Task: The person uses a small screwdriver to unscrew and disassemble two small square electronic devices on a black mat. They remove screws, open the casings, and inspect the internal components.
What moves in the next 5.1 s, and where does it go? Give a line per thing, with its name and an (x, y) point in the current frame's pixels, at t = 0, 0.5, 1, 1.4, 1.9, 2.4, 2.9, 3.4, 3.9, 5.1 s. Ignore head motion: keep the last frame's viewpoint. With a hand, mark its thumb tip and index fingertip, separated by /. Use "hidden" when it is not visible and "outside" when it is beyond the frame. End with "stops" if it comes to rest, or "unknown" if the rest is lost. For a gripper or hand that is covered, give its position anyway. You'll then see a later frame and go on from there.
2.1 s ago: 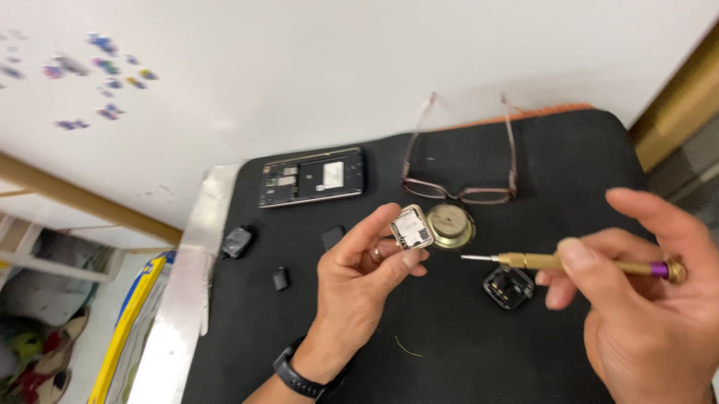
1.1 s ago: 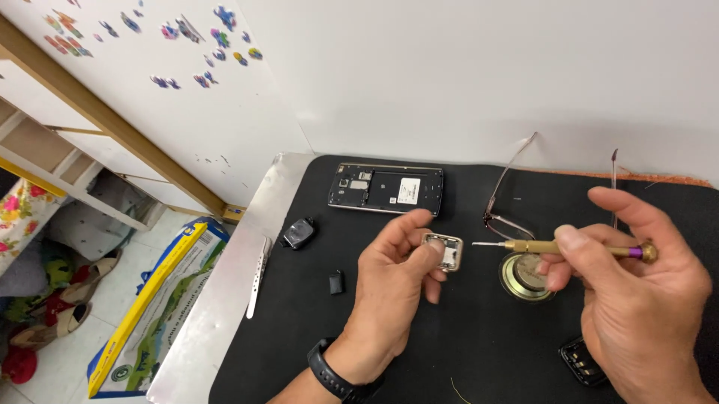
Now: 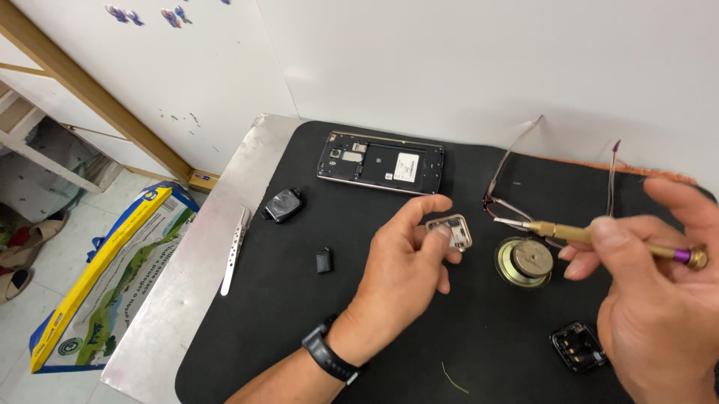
gold precision screwdriver with purple band: (599, 239) (618, 231) (618, 234) (608, 235) (616, 237) (605, 242) (598, 246) (603, 246) (596, 243) (635, 240)
gold square smartwatch casing: (449, 235) (463, 232) (471, 244) (459, 237) (468, 239) (474, 241) (475, 241) (476, 240) (477, 241) (483, 238)
left hand: (443, 228)/(453, 214) (470, 245)/(464, 211) (473, 246)/(474, 228) (454, 232)/(467, 211) (483, 260)/(471, 214) (491, 259)/(474, 219) (493, 260)/(473, 216) (489, 260)/(479, 221) (493, 262)/(475, 222) (502, 264)/(488, 212)
right hand: (608, 221)/(649, 182) (625, 213)/(664, 175) (628, 216)/(667, 175) (619, 219)/(658, 178) (627, 218)/(665, 176) (606, 223)/(654, 184) (596, 228)/(643, 184) (603, 228)/(654, 184) (597, 227)/(648, 179) (646, 227)/(704, 175)

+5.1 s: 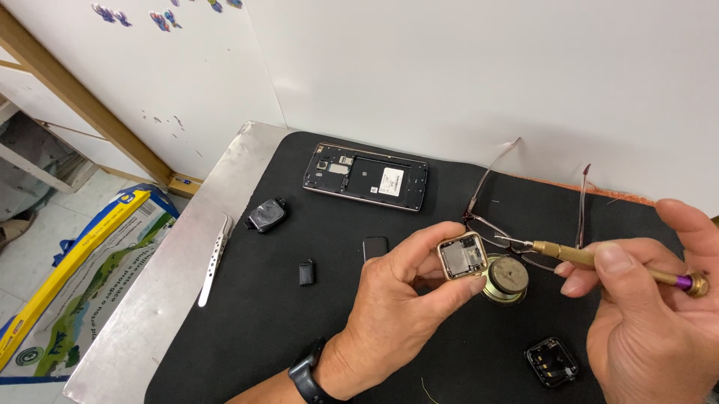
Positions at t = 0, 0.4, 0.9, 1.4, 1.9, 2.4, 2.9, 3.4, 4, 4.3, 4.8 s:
gold precision screwdriver with purple band: (601, 261) (608, 265) (618, 265) (609, 266) (596, 268) (579, 267) (573, 268) stops
left hand: (479, 281)/(467, 230) (479, 286)/(474, 231) (474, 283)/(473, 226) (482, 294)/(476, 231) (479, 285)/(455, 233) (482, 279)/(450, 238) stops
right hand: (611, 250)/(661, 203) (620, 250)/(677, 206) (631, 252)/(689, 206) (623, 251)/(679, 207) (604, 252)/(659, 207) (577, 251)/(629, 203) (569, 249)/(619, 206) (565, 251)/(614, 206) stops

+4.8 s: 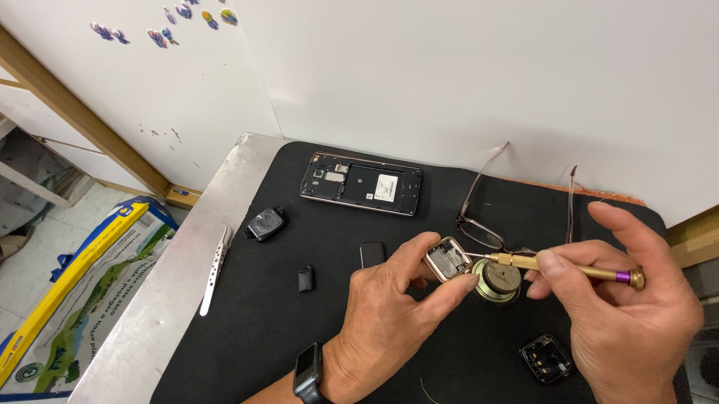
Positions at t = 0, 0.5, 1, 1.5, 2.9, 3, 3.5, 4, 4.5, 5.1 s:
right hand: (548, 253)/(590, 208) (547, 258)/(597, 205) (546, 257)/(600, 204) (543, 263)/(607, 203) (525, 273)/(592, 204) (525, 274)/(591, 204) (525, 276)/(591, 205) (524, 275)/(587, 206) (525, 274)/(587, 205) (539, 265)/(600, 202)

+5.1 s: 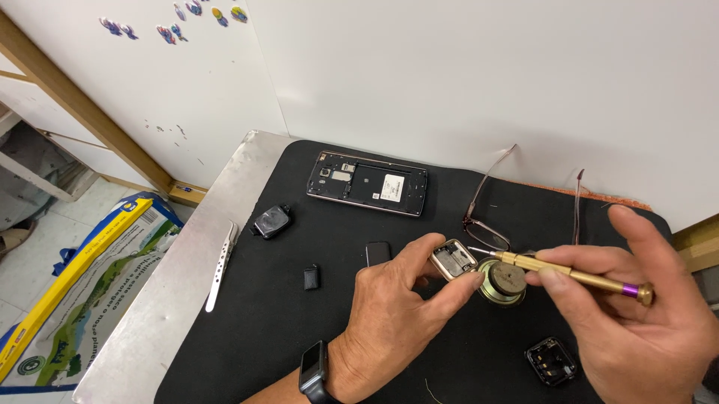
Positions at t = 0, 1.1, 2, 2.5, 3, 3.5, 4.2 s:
gold square smartwatch casing: (454, 260) (462, 264) (463, 265) (462, 264) (460, 263) (460, 264) (435, 270)
left hand: (476, 277)/(448, 241) (485, 279)/(456, 251) (486, 282)/(453, 250) (484, 279)/(451, 250) (482, 278)/(450, 249) (482, 277)/(451, 249) (450, 282)/(429, 259)
right hand: (548, 268)/(611, 207) (568, 243)/(590, 208) (564, 243)/(588, 211) (569, 250)/(616, 211) (558, 258)/(611, 220) (552, 260)/(604, 224) (560, 261)/(573, 221)

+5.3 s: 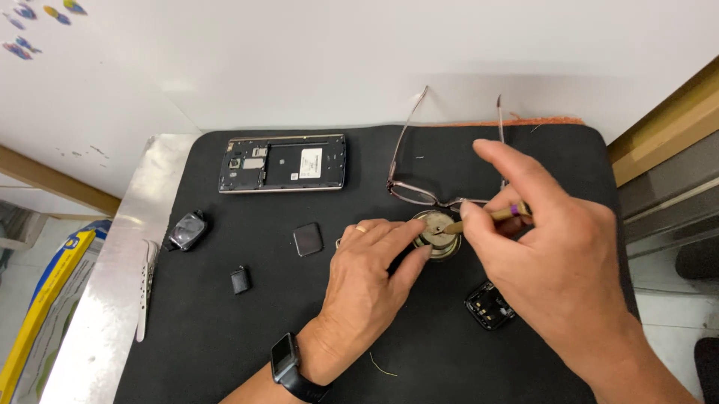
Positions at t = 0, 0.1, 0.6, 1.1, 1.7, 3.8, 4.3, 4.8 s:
gold precision screwdriver with purple band: (483, 220) (483, 218) (502, 214) (541, 196) (433, 302) hidden (564, 225) hidden
gold square smartwatch casing: (340, 242) hidden hidden hidden (352, 252) hidden (356, 294) hidden
left hand: (426, 249)/(423, 223) (426, 249)/(422, 221) (431, 230)/(438, 225) (416, 228)/(420, 222) (357, 277)/(348, 227) (368, 295)/(402, 268) (370, 289)/(380, 312) (263, 227)/(282, 207)
right hand: (479, 203)/(480, 147) (479, 204)/(479, 151) (501, 194)/(510, 137) (540, 168)/(578, 108) (407, 302)/(376, 251) unknown

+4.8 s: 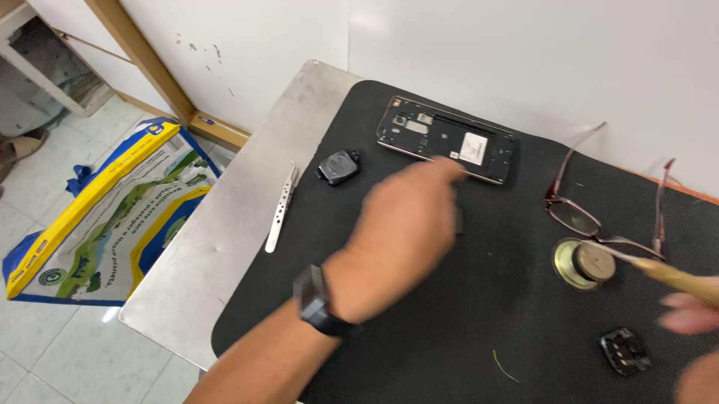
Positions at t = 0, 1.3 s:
flat black square watch screen: (457, 221) (442, 208)
left hand: (443, 198)/(462, 185) (440, 216)/(428, 224)

